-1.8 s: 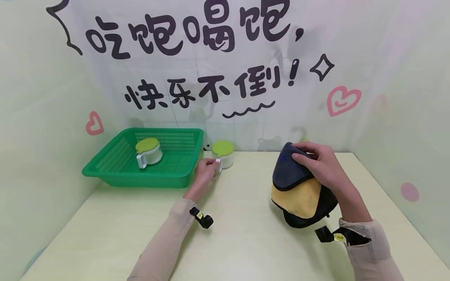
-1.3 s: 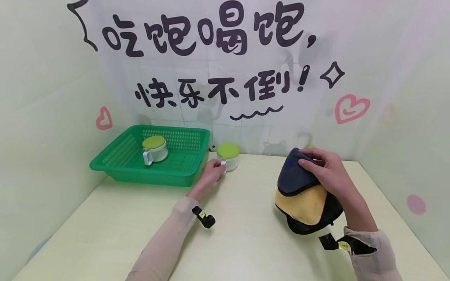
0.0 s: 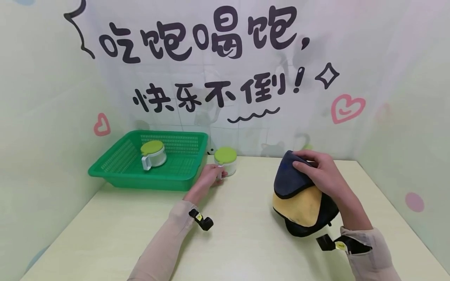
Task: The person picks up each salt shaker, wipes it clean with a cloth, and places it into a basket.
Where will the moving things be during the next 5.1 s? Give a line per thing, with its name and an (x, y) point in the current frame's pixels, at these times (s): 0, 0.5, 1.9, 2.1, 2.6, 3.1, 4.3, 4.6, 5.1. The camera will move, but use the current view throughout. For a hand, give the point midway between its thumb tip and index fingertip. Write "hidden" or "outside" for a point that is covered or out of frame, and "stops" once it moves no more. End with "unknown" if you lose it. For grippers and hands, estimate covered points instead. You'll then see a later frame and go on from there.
salt shaker with green lid: (226, 161) (225, 163) (241, 155) (245, 154) (255, 157) stops
navy and yellow cloth: (304, 196) (304, 195) (298, 198) (296, 198) (292, 199) (285, 203) (275, 210) (275, 210) (281, 210)
left hand: (218, 169) (216, 168) (226, 157) (230, 157) (237, 159) (243, 163) (241, 163) stops
right hand: (285, 158) (286, 158) (278, 161) (275, 163) (269, 165) (260, 170) (248, 180) (247, 182) (253, 182)

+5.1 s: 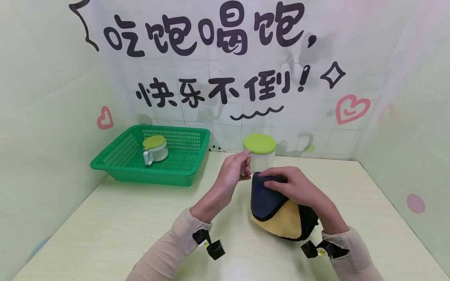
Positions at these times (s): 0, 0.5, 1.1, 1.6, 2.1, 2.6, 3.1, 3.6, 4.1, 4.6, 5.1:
navy and yellow cloth: (283, 208) (281, 204) (285, 202) (282, 209) (286, 208) (285, 204) (288, 204) (286, 210) (290, 210) (290, 204) (290, 203)
right hand: (255, 179) (257, 173) (262, 170) (256, 179) (260, 178) (265, 169) (265, 171) (259, 181) (263, 180) (266, 172) (268, 169)

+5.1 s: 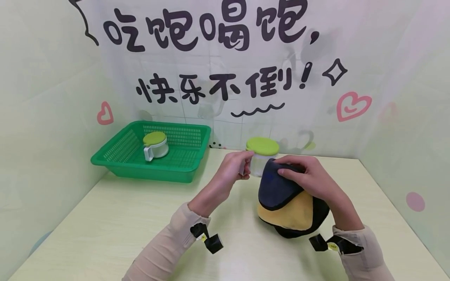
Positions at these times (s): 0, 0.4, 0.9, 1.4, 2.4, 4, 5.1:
left hand: (245, 159) (244, 159) (243, 158) (240, 157) (235, 161) unknown
right hand: (270, 166) (272, 165) (270, 168) (265, 176) (268, 173) (269, 176) (272, 169)

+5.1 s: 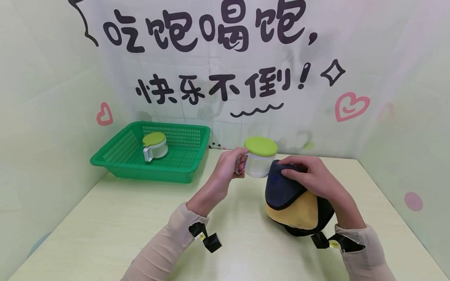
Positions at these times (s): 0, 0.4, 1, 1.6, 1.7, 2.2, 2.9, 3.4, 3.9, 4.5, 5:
salt shaker with green lid: (259, 156) (261, 157) (261, 157) (258, 155) (259, 154) (259, 155) (261, 159) (261, 160) (262, 162) (263, 167) (268, 182)
navy and yellow cloth: (297, 201) (298, 200) (299, 199) (296, 204) (297, 204) (297, 203) (301, 199) (300, 198) (300, 199) (298, 201) (292, 209)
left hand: (238, 157) (239, 157) (238, 156) (235, 155) (235, 154) (234, 155) (235, 157) (233, 156) (231, 157) (229, 157) (234, 163)
right hand: (273, 168) (275, 165) (277, 164) (271, 171) (270, 172) (272, 171) (278, 164) (279, 163) (279, 162) (279, 160) (270, 168)

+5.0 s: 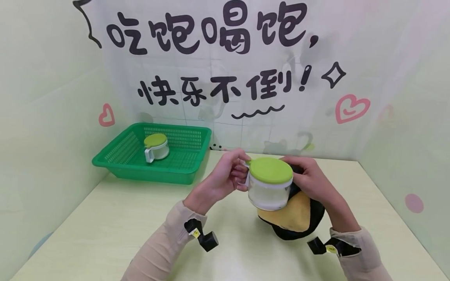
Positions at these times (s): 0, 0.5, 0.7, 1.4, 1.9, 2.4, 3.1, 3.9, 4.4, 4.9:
salt shaker with green lid: (270, 183) (274, 193) (273, 192) (259, 168) (252, 157) (252, 154) (251, 153) (220, 144) (188, 139) (179, 143)
navy and yellow cloth: (293, 210) (289, 222) (289, 222) (290, 205) (293, 205) (287, 212) (291, 203) (300, 198) stops
left hand: (236, 164) (241, 169) (241, 168) (226, 154) (220, 149) (223, 150) (222, 149) (193, 140) (166, 135) (164, 134)
right hand: (271, 169) (265, 178) (265, 178) (270, 165) (272, 166) (263, 173) (272, 166) (281, 161) stops

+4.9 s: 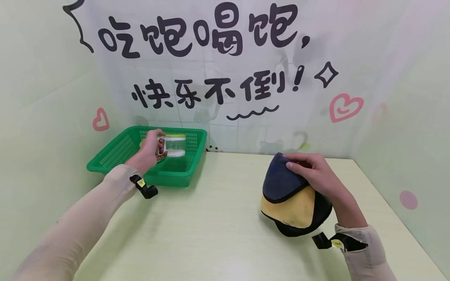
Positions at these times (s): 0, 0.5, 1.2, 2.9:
navy and yellow cloth: (295, 197) (294, 198) (294, 197) (304, 193)
left hand: (158, 137) (164, 142) (167, 149) (162, 150)
right hand: (277, 161) (275, 162) (277, 162) (299, 157)

